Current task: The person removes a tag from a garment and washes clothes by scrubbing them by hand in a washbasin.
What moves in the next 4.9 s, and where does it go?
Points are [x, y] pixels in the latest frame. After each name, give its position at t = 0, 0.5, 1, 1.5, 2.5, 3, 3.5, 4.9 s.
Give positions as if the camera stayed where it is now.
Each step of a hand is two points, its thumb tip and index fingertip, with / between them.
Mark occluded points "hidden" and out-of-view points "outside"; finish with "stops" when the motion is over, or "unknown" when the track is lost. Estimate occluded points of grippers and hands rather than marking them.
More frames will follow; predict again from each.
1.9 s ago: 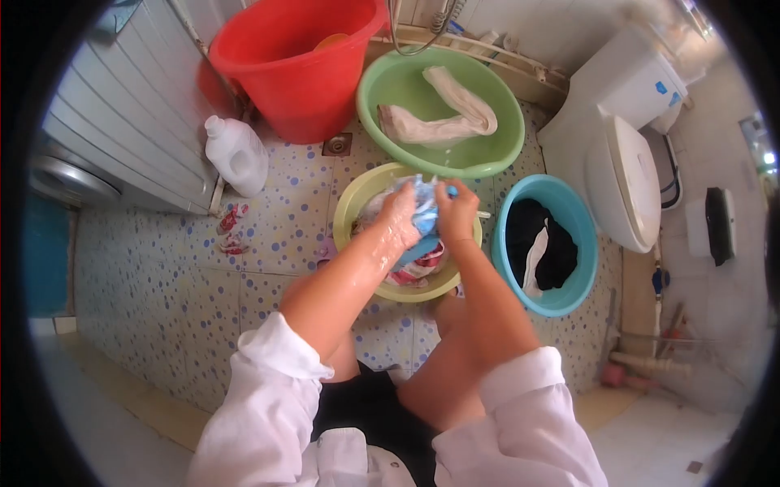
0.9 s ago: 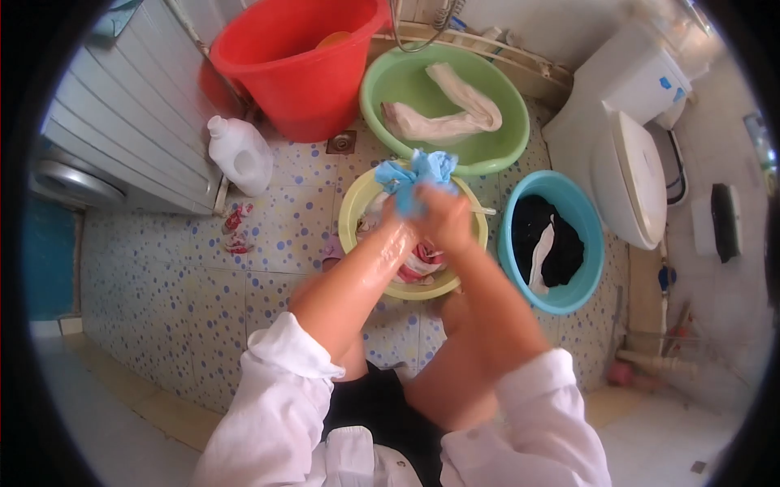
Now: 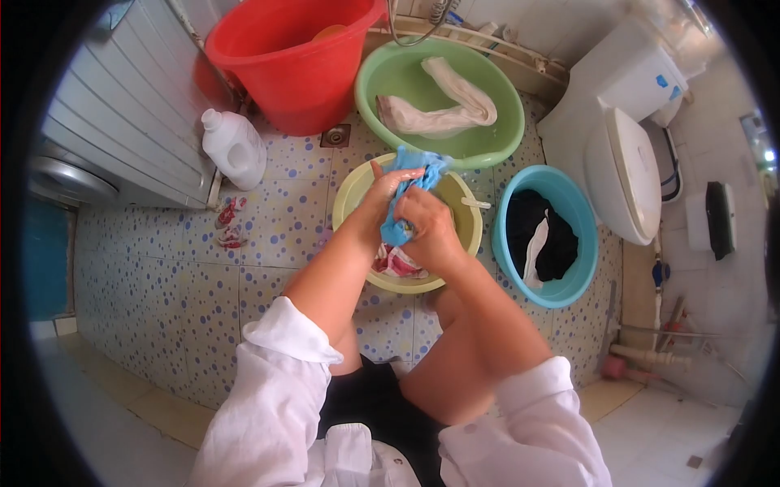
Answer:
blue superhero-print garment: [408, 189] [419, 200] [436, 188] [424, 208] [442, 188] [423, 184] [415, 183] [432, 139]
left hand: [422, 167]/[425, 168] [419, 181]/[427, 180] [395, 161]/[398, 167] [418, 175]/[434, 179] [391, 134]/[403, 136] [416, 156]/[420, 138] [384, 129]/[387, 111] [351, 60]/[320, 69]
right hand: [396, 228]/[399, 218] [419, 195]/[427, 188] [475, 155]/[462, 159] [415, 180]/[424, 182] [516, 159]/[499, 152] [439, 202]/[461, 149] [480, 183]/[472, 176] [557, 127]/[535, 111]

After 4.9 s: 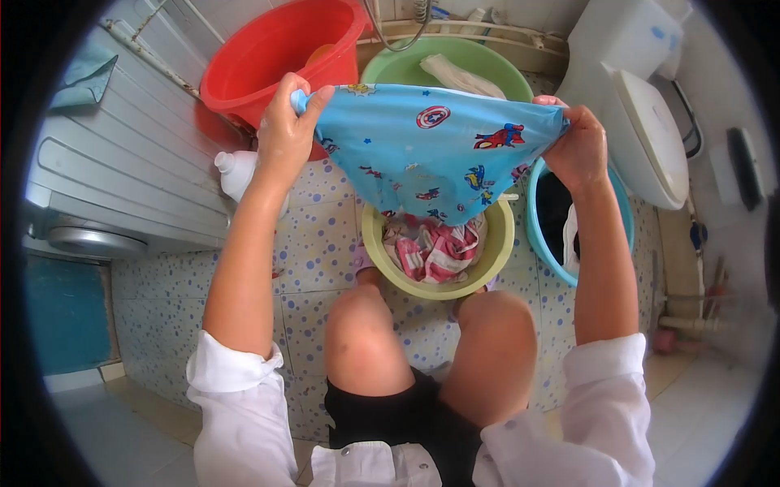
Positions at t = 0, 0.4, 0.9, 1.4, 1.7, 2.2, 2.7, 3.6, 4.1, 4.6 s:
blue superhero-print garment: [436, 146] [415, 176] [428, 182] [423, 221] [426, 231] [417, 220] [429, 220] [442, 185] [433, 213] [419, 208]
left hand: [333, 85]/[307, 100] [362, 106]/[342, 87] [370, 144]/[373, 139] [422, 218]/[427, 193] [422, 219]/[424, 204] [414, 200]/[424, 205] [418, 226]/[424, 204] [430, 162]/[427, 159] [420, 202]/[412, 205] [416, 198]/[422, 198]
right hand: [564, 106]/[538, 94] [507, 166]/[505, 153] [474, 161]/[470, 142] [439, 217]/[439, 194] [442, 209]/[437, 203] [419, 210]/[420, 206] [443, 217]/[444, 199] [440, 186]/[441, 173] [447, 204]/[443, 195] [424, 208]/[426, 195]

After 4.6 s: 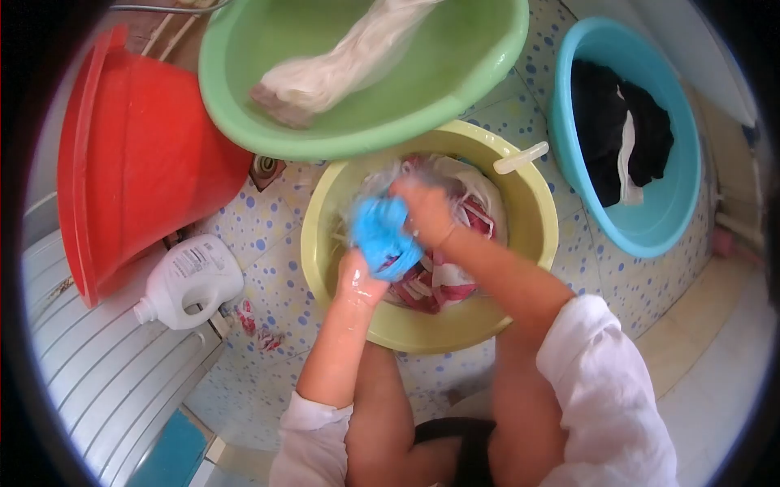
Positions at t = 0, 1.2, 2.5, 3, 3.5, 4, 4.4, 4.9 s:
blue superhero-print garment: [385, 236] [410, 242] [429, 243] [469, 224] [488, 223] [439, 320] [451, 283] [451, 283]
white garment: hidden [389, 193] [378, 222] [396, 218] [376, 211] [404, 214] [401, 219] [398, 215]
left hand: [372, 224]/[383, 212] [382, 254]/[377, 246] [370, 228]/[350, 209] [336, 283]/[351, 251] [315, 280]/[317, 253] [405, 254]/[393, 217] [410, 268]/[411, 239] [393, 218]/[378, 194]
right hand: [393, 228]/[385, 208] [432, 211]/[417, 192] [403, 264]/[383, 235] [490, 223]/[480, 215] [505, 223]/[495, 204] [473, 373]/[451, 366] [468, 271]/[457, 244] [408, 180]/[415, 153]

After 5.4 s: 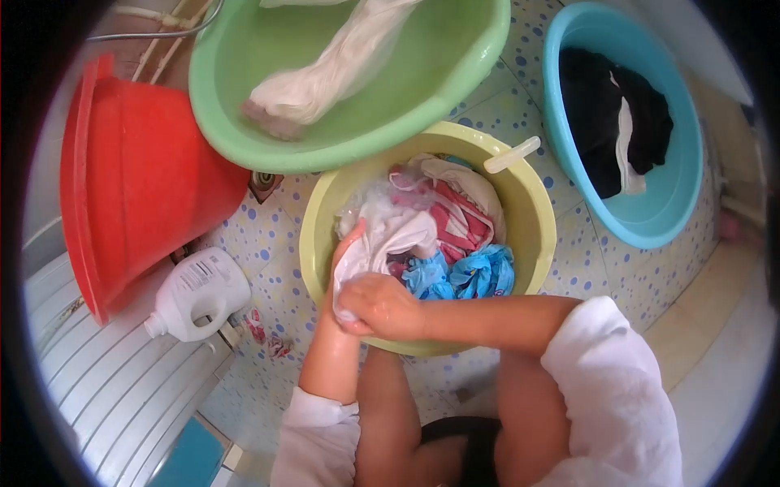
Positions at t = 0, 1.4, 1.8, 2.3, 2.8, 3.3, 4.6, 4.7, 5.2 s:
white garment: [378, 250] [384, 241] [380, 212] [381, 218] [383, 216] [373, 234] [397, 239] [385, 218] [375, 246]
left hand: [357, 215]/[387, 209] [366, 221]/[381, 211] [393, 225]/[376, 201] [371, 236]/[375, 226] [348, 224]/[361, 219] [339, 230]/[349, 216] [372, 223]/[390, 214] [350, 220]/[363, 217] [357, 224]/[377, 214]
right hand: [353, 298]/[354, 285] [369, 228]/[377, 227] [412, 196]/[412, 187] [355, 267]/[357, 262] [404, 194]/[406, 194] [406, 200]/[373, 183] [396, 205]/[400, 204] [405, 191]/[411, 191] [343, 296]/[341, 289]

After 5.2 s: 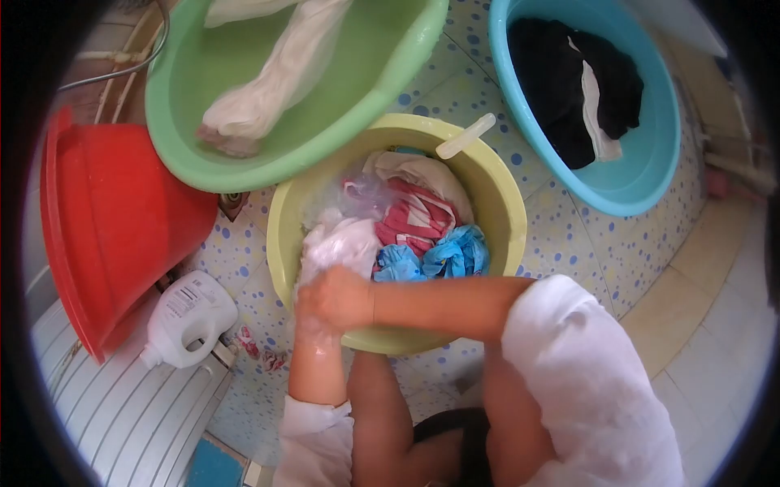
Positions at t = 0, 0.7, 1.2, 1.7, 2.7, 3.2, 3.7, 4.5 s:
white garment: [339, 250] [348, 212] [352, 244] [347, 241] [341, 253] [347, 210] [331, 248] [348, 209]
left hand: [320, 230]/[339, 217] [339, 217]/[331, 205] [321, 233]/[336, 217] [312, 231]/[328, 221] [306, 230]/[335, 216] [347, 242]/[334, 223] [315, 247]/[327, 230] [366, 239]/[355, 213]
right hand: [313, 305]/[310, 298] [357, 208]/[351, 195] [338, 217]/[348, 215] [333, 224]/[326, 212] [315, 326]/[315, 317] [373, 192]/[373, 164] [306, 307]/[308, 297] [370, 196]/[361, 182]

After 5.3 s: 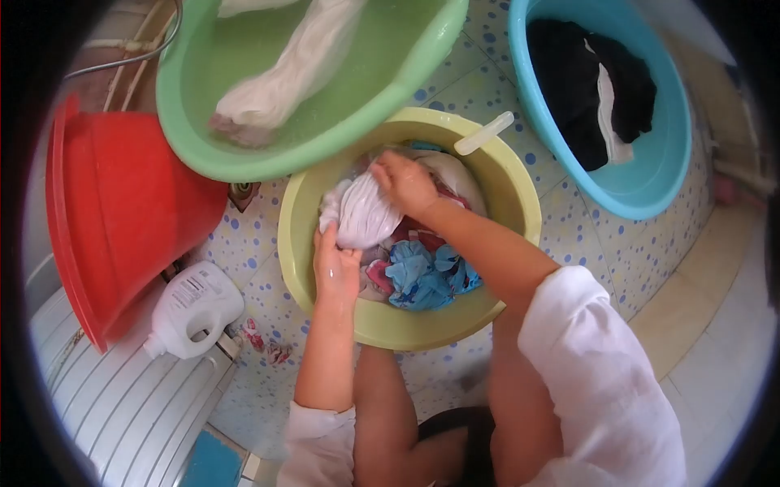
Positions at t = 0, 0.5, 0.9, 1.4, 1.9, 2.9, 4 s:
white garment: [363, 211] [366, 199] [347, 249] [357, 199] [349, 240] [352, 216] [338, 244]
left hand: [341, 225]/[338, 209] [360, 222]/[349, 209] [348, 243]/[353, 232] [387, 237]/[370, 208] [335, 230]/[355, 215] [346, 235]/[329, 205] [314, 227]/[325, 221]
right hand: [372, 177]/[377, 167] [372, 191]/[373, 177] [339, 250]/[344, 246] [388, 201]/[382, 178] [332, 312]/[330, 302] [329, 264]/[329, 258] [333, 242]/[340, 232]

